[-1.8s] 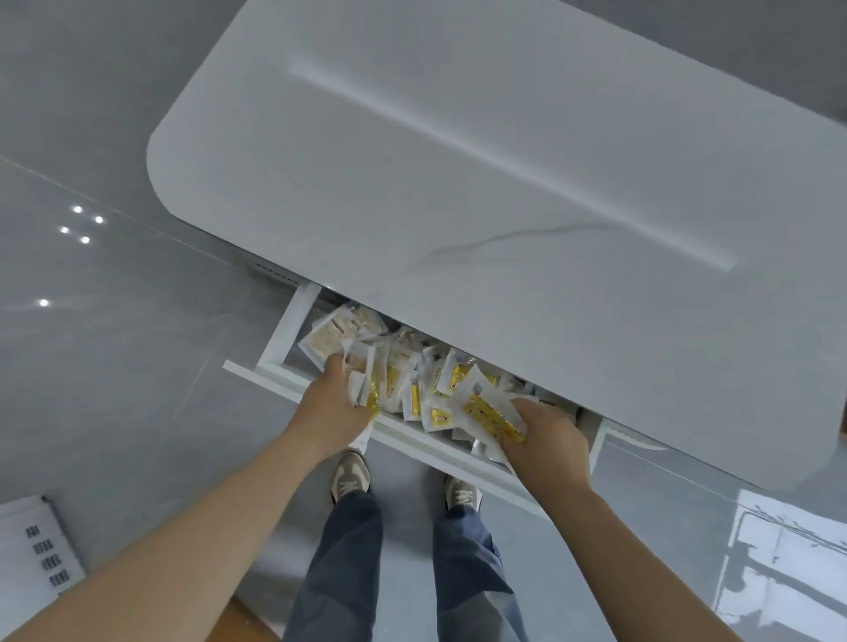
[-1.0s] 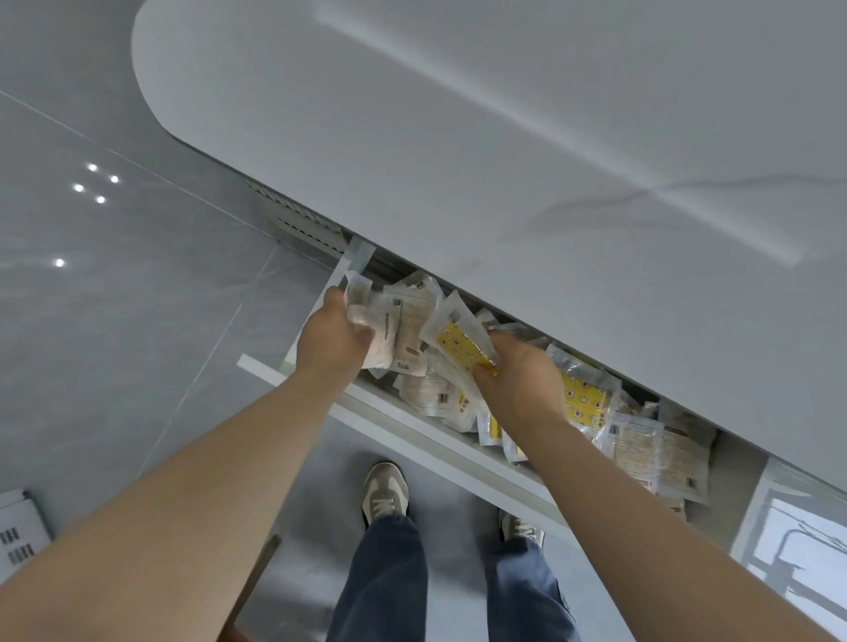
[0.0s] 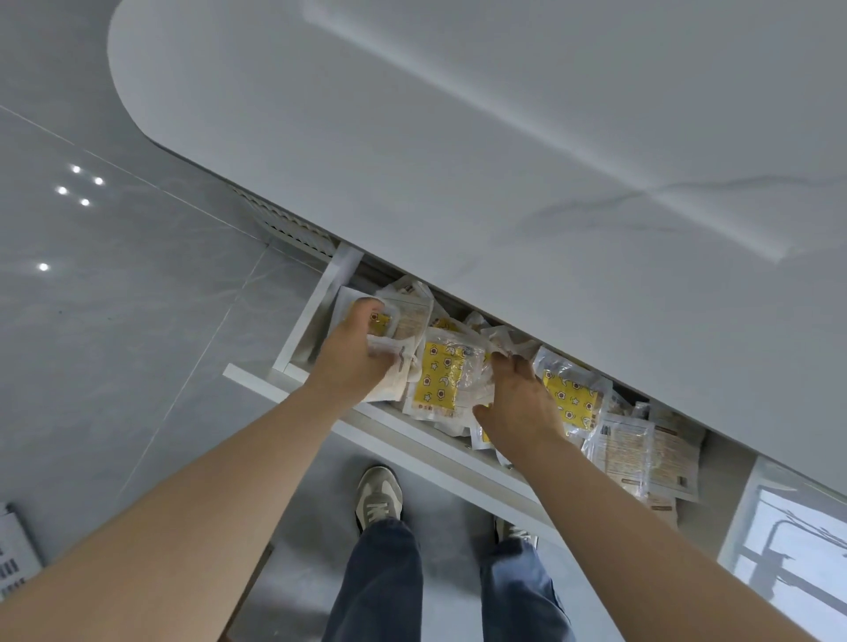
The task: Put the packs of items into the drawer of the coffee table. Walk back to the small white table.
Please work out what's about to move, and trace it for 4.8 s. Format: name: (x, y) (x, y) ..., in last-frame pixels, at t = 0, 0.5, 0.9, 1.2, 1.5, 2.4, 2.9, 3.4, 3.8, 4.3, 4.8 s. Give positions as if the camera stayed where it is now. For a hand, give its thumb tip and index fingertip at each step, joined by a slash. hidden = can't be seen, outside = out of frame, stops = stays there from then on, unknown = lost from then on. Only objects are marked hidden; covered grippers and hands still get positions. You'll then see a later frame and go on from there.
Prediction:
bunch of white and yellow packets: (375, 336) (374, 339) (346, 332) (346, 332) hidden hidden hidden hidden hidden hidden hidden
left hand: (396, 346)/(387, 306) (374, 355)/(365, 324) (435, 378)/(435, 331) (770, 501)/(746, 309) unknown
right hand: (481, 402)/(493, 354) (481, 408)/(493, 365) (544, 428)/(540, 382) outside unknown

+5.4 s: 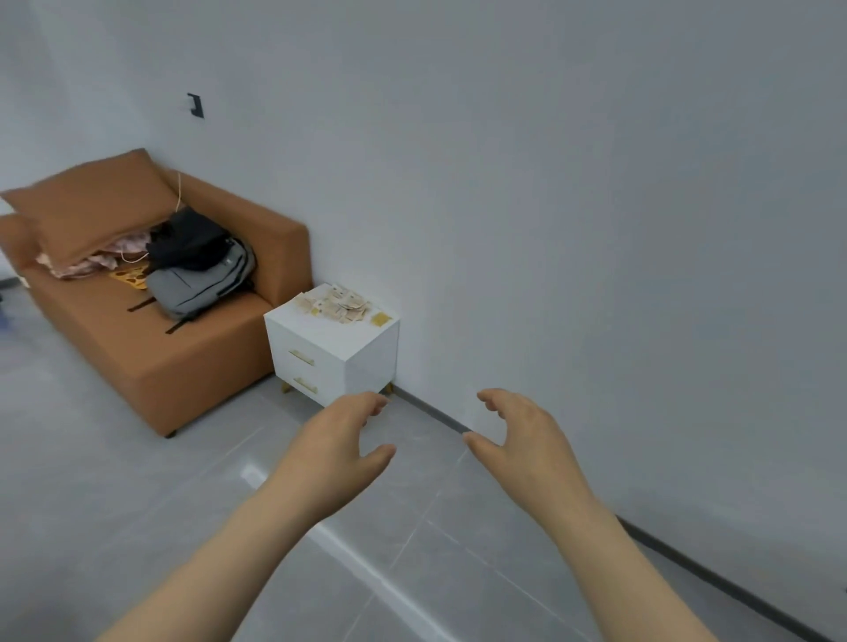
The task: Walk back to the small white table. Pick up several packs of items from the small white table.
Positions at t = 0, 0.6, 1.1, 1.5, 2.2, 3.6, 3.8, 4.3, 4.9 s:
bunch of beige printed packets: (308, 304) (308, 304) (308, 304) (308, 304) (308, 304) (308, 302) (308, 302) (309, 300) (305, 285)
bunch of yellow and white packets: hidden hidden hidden (366, 308) (366, 308) (355, 303) (355, 305) (354, 301) (346, 288)
left hand: (395, 440)/(389, 391) (365, 284)/(356, 264) (317, 245)/(311, 233) (301, 229)/(299, 222) (299, 243)/(298, 242) (310, 303)/(298, 297) (310, 303)/(300, 297) (310, 299)/(302, 295) (303, 285)/(296, 280)
right hand: (468, 428)/(477, 383) (418, 273)/(422, 256) (360, 240)/(365, 230) (340, 230)/(344, 224) (336, 245)/(343, 244) (342, 302)/(353, 295) (345, 304)/(354, 299) (352, 293)/(353, 290) (345, 280)/(343, 280)

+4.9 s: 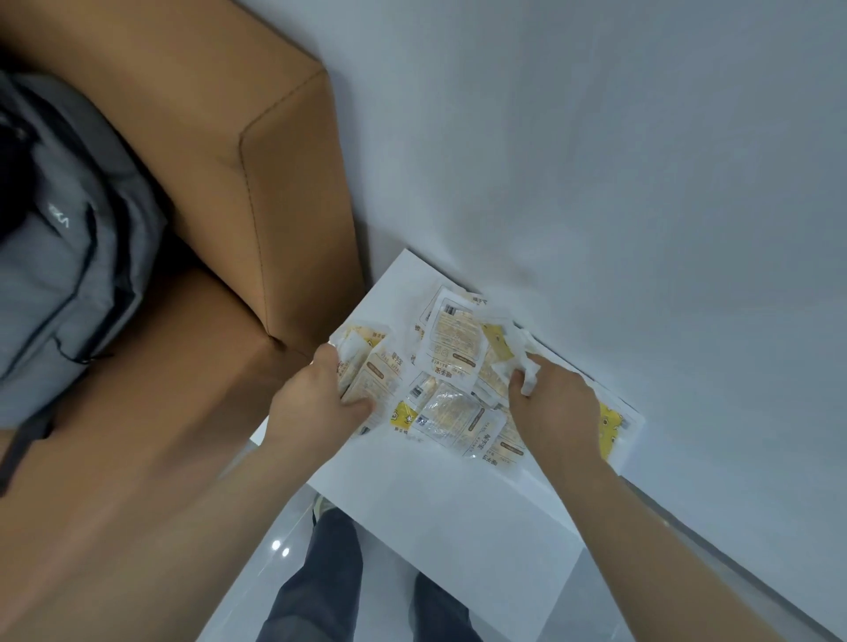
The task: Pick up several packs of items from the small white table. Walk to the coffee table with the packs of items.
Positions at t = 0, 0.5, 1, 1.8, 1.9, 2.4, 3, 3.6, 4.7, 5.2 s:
bunch of beige printed packets: (367, 368) (388, 385) hidden hidden hidden hidden hidden hidden hidden hidden
bunch of yellow and white packets: (508, 355) (551, 385) outside hidden hidden hidden hidden hidden hidden hidden
left hand: (367, 393)/(336, 366) (385, 425)/(344, 388) unknown
right hand: (521, 367)/(524, 389) (572, 420)/(569, 459) unknown

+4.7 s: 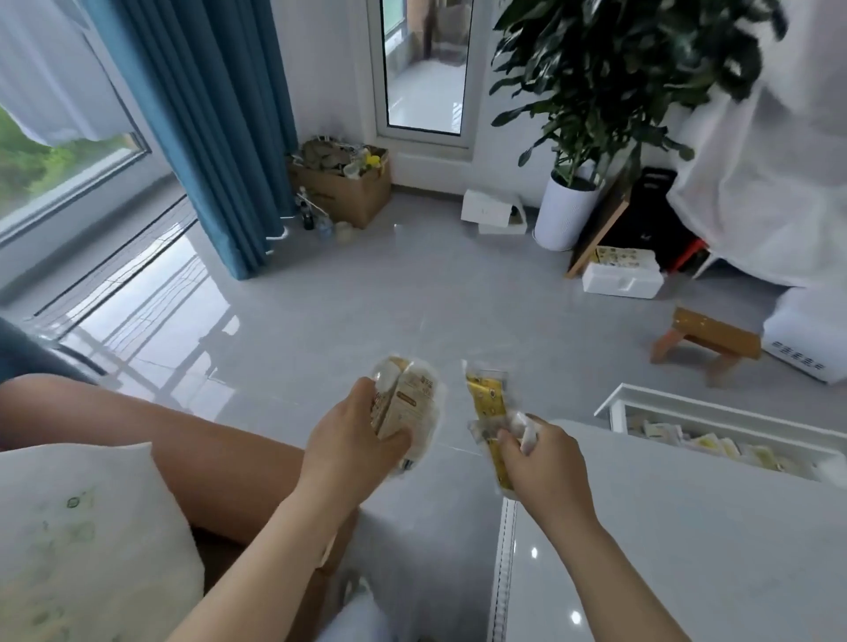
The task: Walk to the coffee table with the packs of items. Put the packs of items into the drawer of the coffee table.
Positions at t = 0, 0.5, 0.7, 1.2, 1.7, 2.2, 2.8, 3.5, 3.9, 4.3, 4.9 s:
bunch of beige printed packets: (405, 408) (484, 270) (526, 256) (617, 241) (649, 226) (699, 259) (746, 341) (720, 417) (724, 433) (718, 438) (770, 402)
bunch of yellow and white packets: (495, 421) (535, 312) (563, 303) (639, 288) (660, 268) (690, 313) (728, 379) (681, 427) (684, 433) (688, 438) (729, 404)
left hand: (402, 425)/(377, 413) (475, 281)/(465, 263) (516, 264)/(511, 247) (607, 243)/(608, 229) (643, 224)/(650, 217) (693, 256)/(706, 254) (744, 334)/(758, 339) (723, 411)/(734, 417) (725, 426)/(735, 431) (713, 426)/(732, 438) (751, 391)/(760, 405)
right hand: (502, 425)/(511, 455) (537, 311)/(531, 326) (565, 301)/(561, 312) (645, 291)/(641, 291) (656, 270)/(649, 266) (688, 313)/(678, 310) (718, 381)/(713, 371) (680, 426)/(673, 426) (678, 428)/(690, 445) (677, 430)/(688, 447) (717, 401)/(721, 415)

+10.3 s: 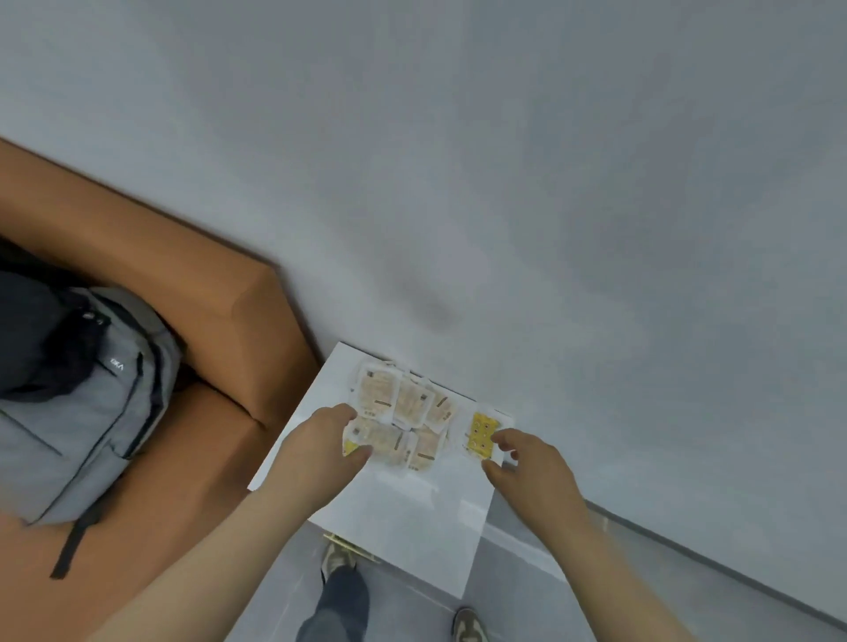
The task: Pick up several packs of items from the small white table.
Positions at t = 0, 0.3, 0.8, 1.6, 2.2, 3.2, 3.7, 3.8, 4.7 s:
bunch of beige printed packets: (377, 389) (377, 389) (380, 387) (404, 395) (394, 387) (318, 412) (300, 422) (300, 421) (293, 421)
glossy beige printed packets: (383, 439) (383, 439) (383, 439) (383, 439) (383, 439) (376, 452) (363, 434) (362, 434) (354, 449)
left hand: (372, 440)/(356, 408) (365, 407)/(347, 386) (396, 399)/(361, 373) (409, 415)/(385, 367) (395, 398)/(387, 387) (319, 419)/(317, 410) (301, 428)/(294, 416) (299, 425)/(292, 414) (294, 427)/(286, 421)
right hand: (484, 457)/(489, 430) (446, 425)/(455, 406) (432, 418)/(439, 404) (440, 420)/(445, 406) (438, 425)/(445, 411) (380, 460)/(391, 402) (373, 440)/(379, 427) (374, 440)/(378, 425) (362, 457)/(370, 437)

